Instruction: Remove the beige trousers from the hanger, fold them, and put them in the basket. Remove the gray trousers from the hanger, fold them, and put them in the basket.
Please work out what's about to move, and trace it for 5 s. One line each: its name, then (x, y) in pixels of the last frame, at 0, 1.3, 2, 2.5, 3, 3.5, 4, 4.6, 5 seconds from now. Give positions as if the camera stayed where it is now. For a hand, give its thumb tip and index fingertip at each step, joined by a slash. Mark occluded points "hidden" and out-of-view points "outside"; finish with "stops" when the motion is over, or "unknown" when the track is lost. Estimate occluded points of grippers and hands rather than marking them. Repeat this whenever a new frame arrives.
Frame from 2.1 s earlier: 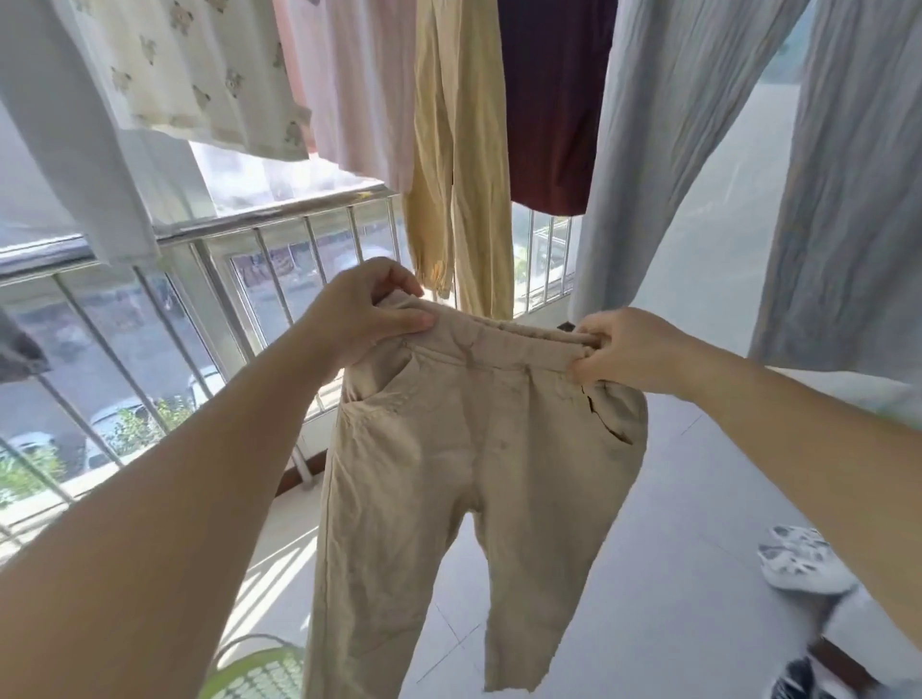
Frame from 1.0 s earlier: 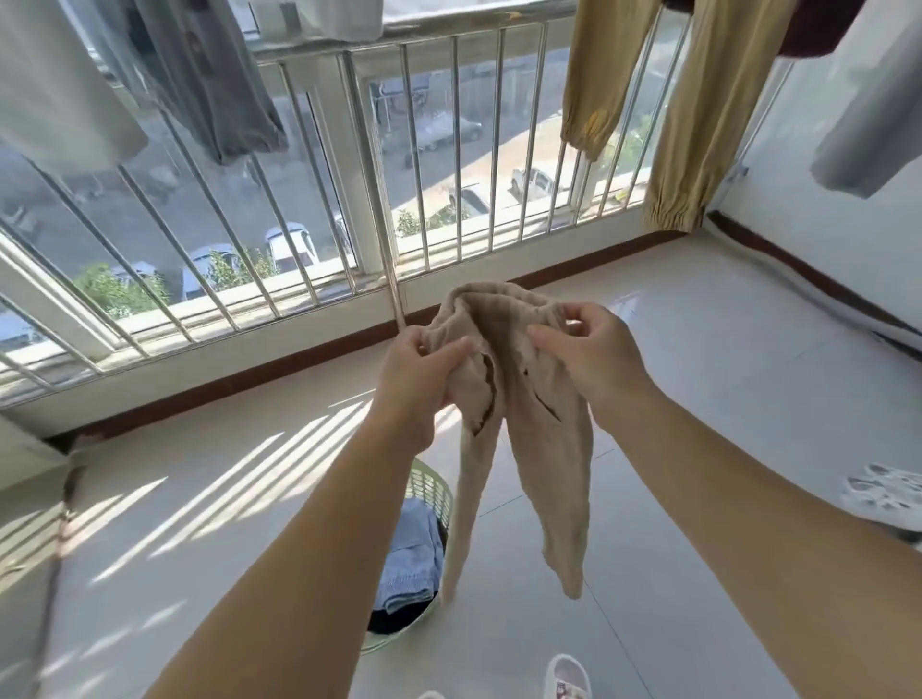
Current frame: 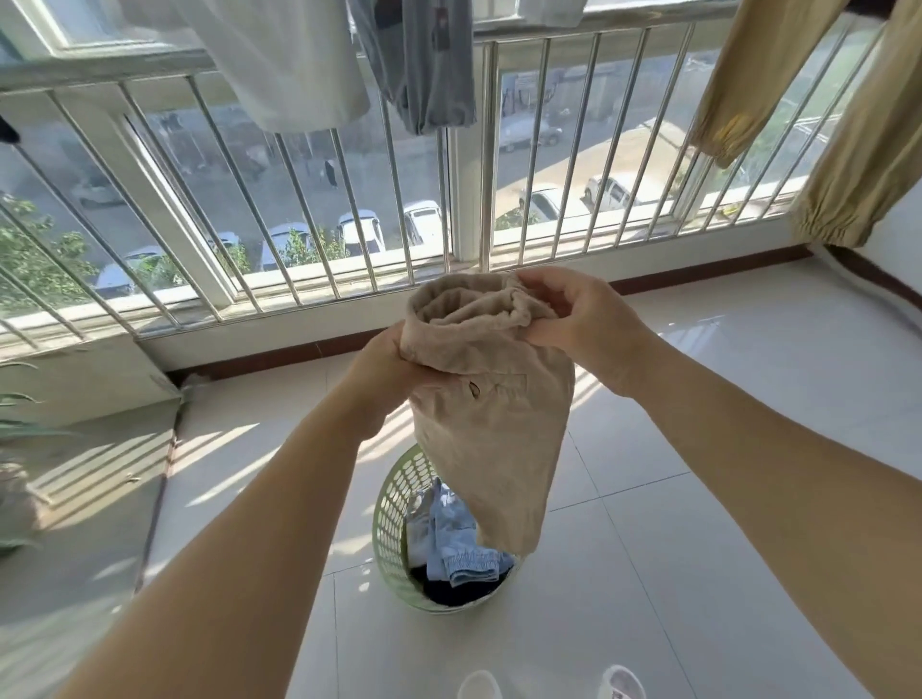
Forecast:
beige trousers: (487, 404) (438, 503) (439, 517) (450, 531) (448, 516) (463, 485) (463, 485) hidden hidden
left hand: (462, 386)/(460, 327) (427, 508)/(429, 491) (421, 502)/(419, 487) (435, 521)/(423, 491) (461, 542)/(460, 516) (487, 465)/(498, 461) (570, 346)/(590, 338) outside unknown
right hand: (511, 335)/(494, 287) (462, 495)/(448, 476) (450, 479)/(441, 469) (466, 502)/(456, 477) (472, 533)/(464, 521) (499, 464)/(486, 467) (583, 345)/(562, 345) outside outside

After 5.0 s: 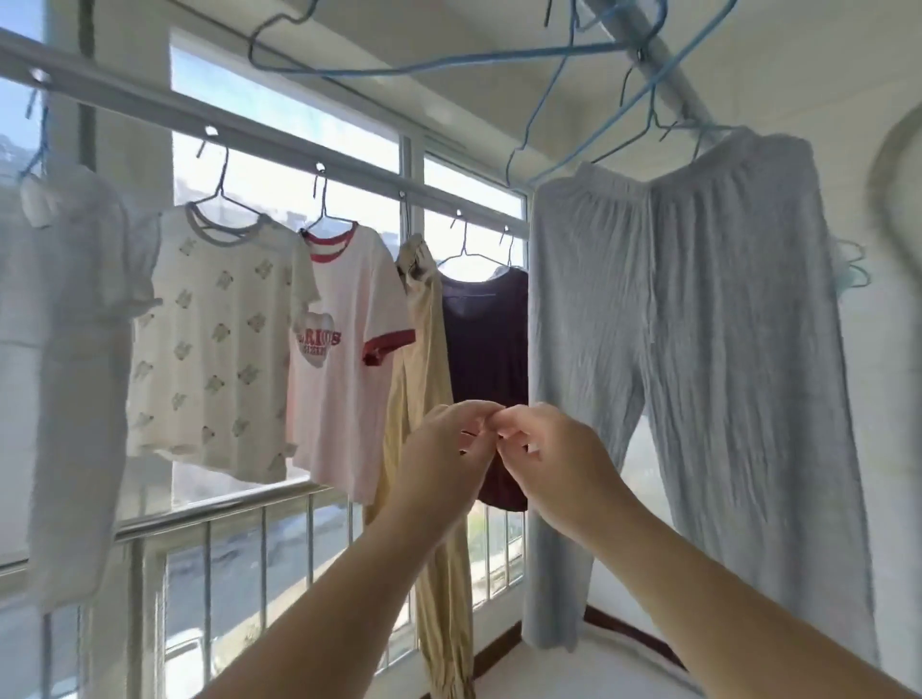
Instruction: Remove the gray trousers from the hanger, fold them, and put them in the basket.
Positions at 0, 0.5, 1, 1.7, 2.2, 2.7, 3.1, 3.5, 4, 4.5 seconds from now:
gray trousers: (677, 360) (677, 360) (677, 360) (681, 283) (688, 280) (666, 288) (666, 300) (673, 327) (619, 411) (598, 521)
blue wire hanger: (699, 133) (699, 133) (699, 133) (685, 101) (684, 100) (671, 112) (651, 140) (629, 160) (613, 180) hidden
left hand: (498, 422)/(516, 411) (582, 266)/(599, 253) (590, 195)/(582, 152) (603, 183)/(605, 165) (615, 169)/(602, 162) (578, 181)/(553, 188) (573, 201)/(548, 202) (591, 226)/(569, 221) (634, 309)/(634, 292) (611, 377)/(612, 363)
right hand: (495, 427)/(473, 419) (600, 265)/(575, 251) (614, 164)/(591, 144) (625, 153)/(612, 146) (637, 135)/(636, 139) (643, 133)/(645, 142) (641, 152)/(631, 148) (606, 164)/(602, 148) (632, 275)/(622, 262) (603, 415)/(606, 409)

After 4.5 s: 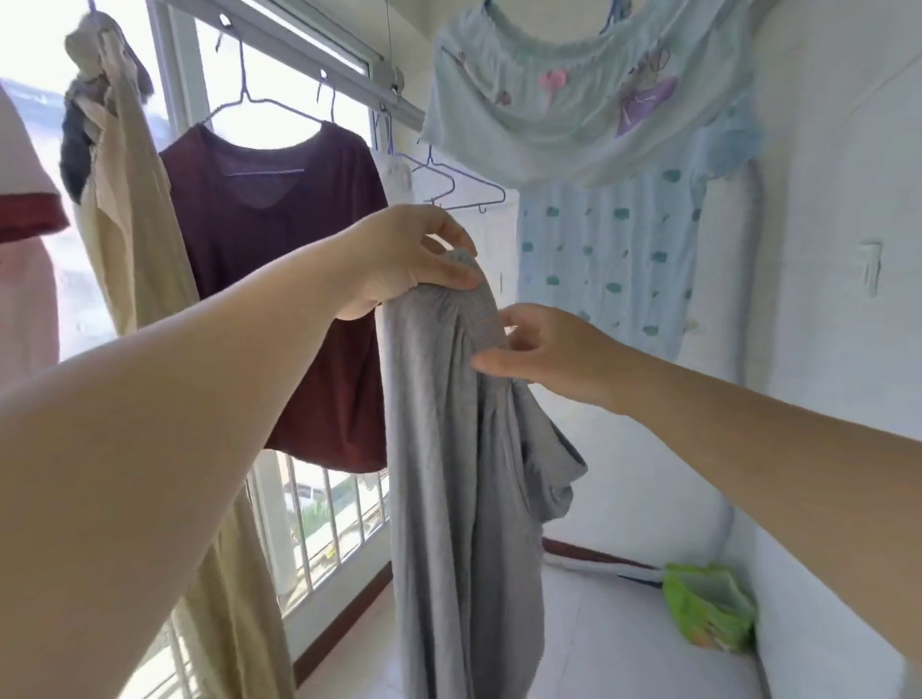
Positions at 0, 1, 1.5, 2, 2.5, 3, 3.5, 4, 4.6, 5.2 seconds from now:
gray trousers: (468, 490) outside outside outside hidden hidden hidden hidden hidden hidden
left hand: (478, 286)/(477, 260) (207, 605)/(193, 600) outside outside unknown
right hand: (466, 355)/(471, 343) (417, 528)/(418, 531) (288, 692)/outside outside unknown

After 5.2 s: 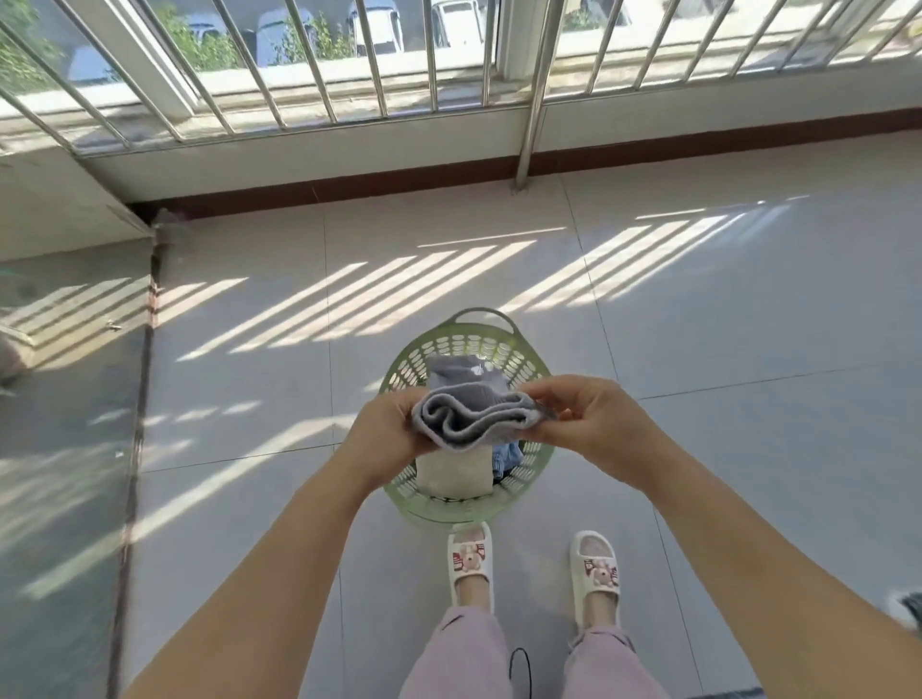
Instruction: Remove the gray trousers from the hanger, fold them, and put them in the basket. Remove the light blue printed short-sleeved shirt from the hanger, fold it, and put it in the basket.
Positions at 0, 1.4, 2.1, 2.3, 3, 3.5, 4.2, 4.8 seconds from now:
gray trousers: (473, 408) (469, 430) (492, 407) stops
green laundry basket: (465, 425) (465, 425) (482, 420) (511, 404) (711, 337) (757, 334) (796, 322) (796, 322)
left hand: (458, 441)/(457, 415) (451, 413)/(441, 389) (494, 400)/(480, 379) (540, 401)/(527, 380) (748, 368)/(737, 344) (805, 346)/(796, 324) outside outside
right hand: (516, 433)/(502, 404) (502, 377)/(490, 364) (524, 313)/(525, 322) (599, 322)/(598, 336) (844, 346)/(826, 349) (897, 362)/(887, 363) outside outside

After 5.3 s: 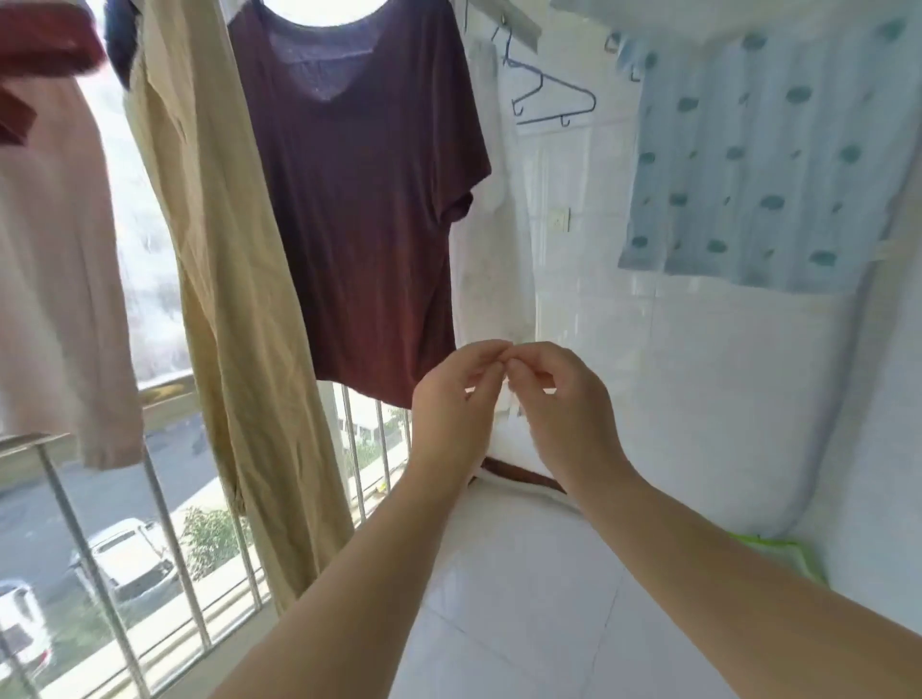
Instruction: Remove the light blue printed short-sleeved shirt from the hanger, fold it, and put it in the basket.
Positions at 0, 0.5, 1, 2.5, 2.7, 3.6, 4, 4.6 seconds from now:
light blue printed shorts: (735, 17) (735, 17) (735, 17) outside outside (557, 241) (600, 354) (520, 369)
left hand: (499, 366)/(516, 350) (604, 87)/(636, 54) outside outside outside (600, 148)/(601, 136) (552, 218)/(563, 211) (488, 259)/(525, 251)
right hand: (514, 361)/(496, 358) (619, 77)/(598, 78) outside outside outside (613, 94)/(592, 76) (553, 282)/(538, 269) (546, 424)/(533, 416)

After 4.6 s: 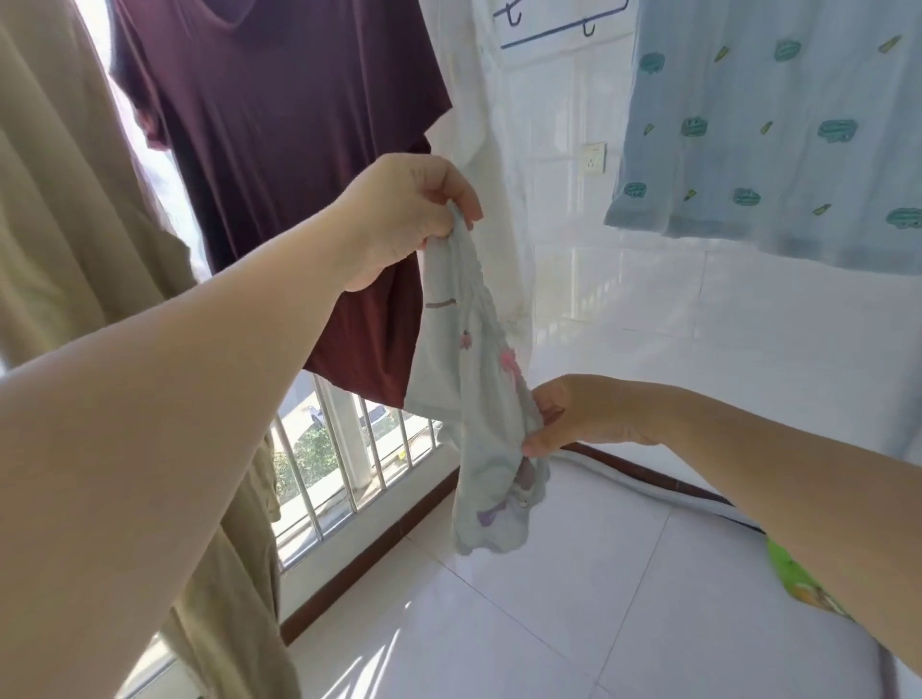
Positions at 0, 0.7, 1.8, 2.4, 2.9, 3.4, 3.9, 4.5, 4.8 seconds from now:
light blue printed shorts: (478, 389) (481, 471) (482, 685) outside outside outside outside outside outside
left hand: (429, 237)/(475, 224) (344, 393)/(374, 379) outside/(420, 671) outside outside outside outside outside outside
right hand: (518, 459)/(505, 442) (572, 410)/(573, 408) (490, 589)/(487, 584) (485, 673)/(484, 674) outside outside outside outside outside

